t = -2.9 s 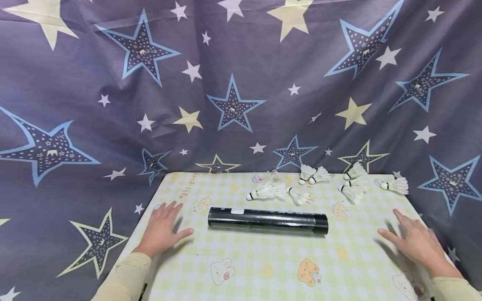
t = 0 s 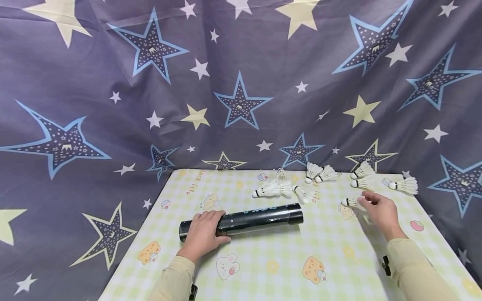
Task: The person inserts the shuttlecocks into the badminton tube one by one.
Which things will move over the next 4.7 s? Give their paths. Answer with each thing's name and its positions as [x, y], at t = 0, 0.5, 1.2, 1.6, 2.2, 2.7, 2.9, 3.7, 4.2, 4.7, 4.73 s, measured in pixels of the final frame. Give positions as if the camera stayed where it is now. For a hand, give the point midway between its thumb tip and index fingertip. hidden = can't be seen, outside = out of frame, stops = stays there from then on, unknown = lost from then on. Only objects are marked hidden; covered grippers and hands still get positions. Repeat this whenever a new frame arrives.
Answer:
white feather shuttlecock: [354, 203] [352, 204] [348, 203] [338, 200] [312, 206] [310, 206] [313, 208] hidden hidden hidden hidden
right hand: [352, 195] [350, 200] [345, 197] [336, 195] [314, 200] [308, 203] [306, 202] [300, 212] [297, 217] stops

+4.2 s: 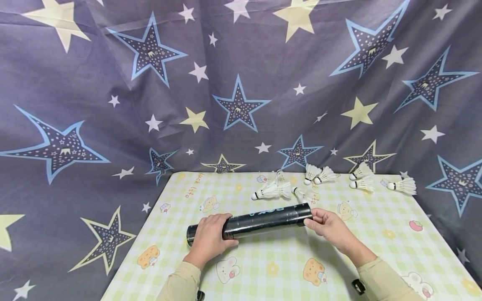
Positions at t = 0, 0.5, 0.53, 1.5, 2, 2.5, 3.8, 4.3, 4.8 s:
white feather shuttlecock: [304, 195] [304, 195] [304, 195] [304, 195] [300, 195] [301, 195] [323, 209] [316, 216] hidden
right hand: [297, 219] [296, 222] [297, 223] [311, 201] [296, 192] [297, 192] [325, 203] [312, 209] [308, 215]

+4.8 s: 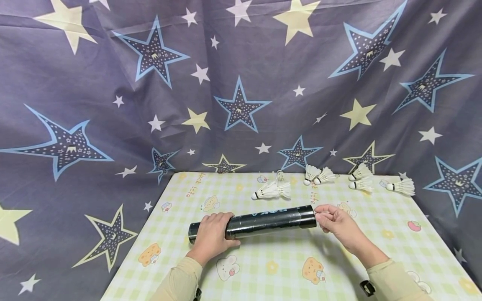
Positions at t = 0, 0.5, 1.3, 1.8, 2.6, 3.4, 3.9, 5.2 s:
white feather shuttlecock: [283, 191] [283, 191] [283, 191] [283, 191] [283, 191] [283, 190] [292, 197] [314, 221]
right hand: [307, 214] [306, 217] [303, 221] [298, 224] [310, 207] [282, 193] [294, 195] [306, 220]

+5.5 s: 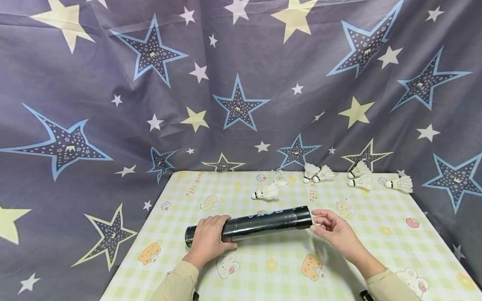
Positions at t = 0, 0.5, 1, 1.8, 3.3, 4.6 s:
black badminton tube: [249, 227] [249, 226] [249, 227] [248, 227] [233, 225] [236, 226]
white feather shuttlecock: [271, 192] [271, 192] [271, 192] [271, 192] [306, 198] [319, 205]
white feather shuttlecock: [261, 195] [261, 195] [261, 195] [261, 195] [296, 199] [308, 206]
left hand: [228, 230] [229, 229] [229, 230] [228, 230] [216, 230] [217, 230]
right hand: [305, 220] [303, 222] [301, 221] [306, 215] [303, 195] [316, 199]

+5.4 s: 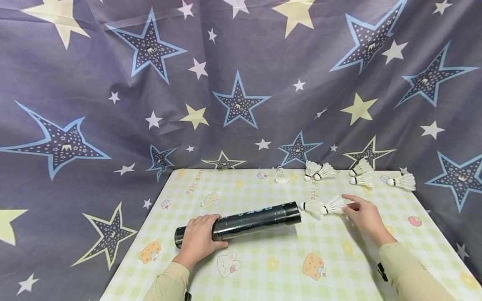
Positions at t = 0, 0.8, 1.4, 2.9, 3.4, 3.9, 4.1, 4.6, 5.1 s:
black badminton tube: [238, 225] [245, 225] [247, 227] [250, 228] [250, 228] [251, 230] [251, 230] [251, 230] [244, 223]
white feather shuttlecock: [335, 206] [328, 213] [315, 220] hidden hidden hidden hidden hidden hidden
left hand: [219, 229] [224, 228] [227, 231] [229, 231] [229, 232] [230, 233] [230, 233] [230, 233] [224, 227]
right hand: [335, 201] [330, 209] [308, 216] [298, 226] [302, 221] [318, 193] [313, 193] [305, 198] [315, 201]

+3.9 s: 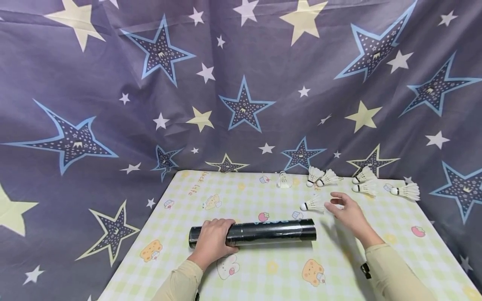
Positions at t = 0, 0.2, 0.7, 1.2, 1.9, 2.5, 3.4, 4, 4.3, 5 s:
black badminton tube: [252, 233] [252, 233] [252, 233] [245, 225] [248, 220] [253, 222] [254, 223] [250, 223] [246, 221] [235, 224]
left hand: [231, 235] [231, 235] [231, 235] [226, 229] [227, 225] [232, 227] [233, 228] [230, 227] [225, 226] [216, 229]
right hand: [320, 198] [315, 199] [308, 203] [318, 206] [315, 203] [307, 206] [306, 208] [307, 206] [310, 191] [284, 178]

